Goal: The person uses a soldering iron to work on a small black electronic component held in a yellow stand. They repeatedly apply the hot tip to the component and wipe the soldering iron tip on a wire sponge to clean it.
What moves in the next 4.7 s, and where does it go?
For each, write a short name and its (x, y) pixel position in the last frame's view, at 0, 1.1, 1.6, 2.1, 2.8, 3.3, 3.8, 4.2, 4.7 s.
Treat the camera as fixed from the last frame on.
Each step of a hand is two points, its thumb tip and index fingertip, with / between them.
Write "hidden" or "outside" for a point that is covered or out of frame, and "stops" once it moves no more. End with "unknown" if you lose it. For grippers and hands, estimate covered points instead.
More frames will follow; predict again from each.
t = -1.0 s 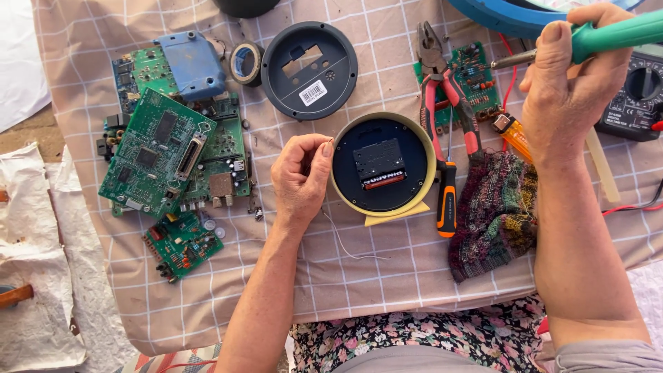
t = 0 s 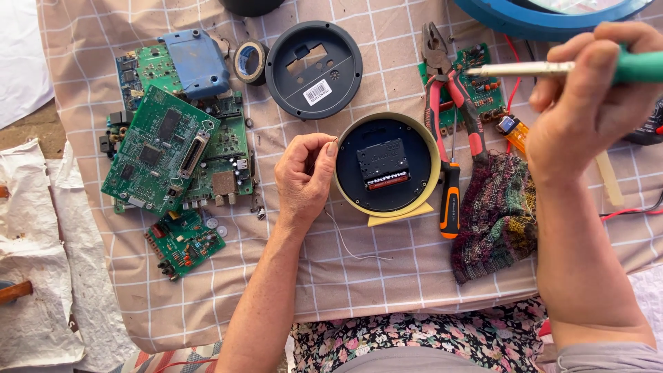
green-handled soldering iron: (625, 68) (545, 111) (619, 52) (593, 60) (593, 63) (587, 57) (577, 56) (575, 40) (563, 58)
right hand: (601, 45)/(595, 45) (474, 126)/(472, 108) (617, 25)/(562, 43) (567, 32)/(563, 50) (555, 47)/(558, 53) (577, 31)/(548, 51) (599, 34)/(532, 57) (581, 28)/(531, 55) (536, 40)/(514, 57)

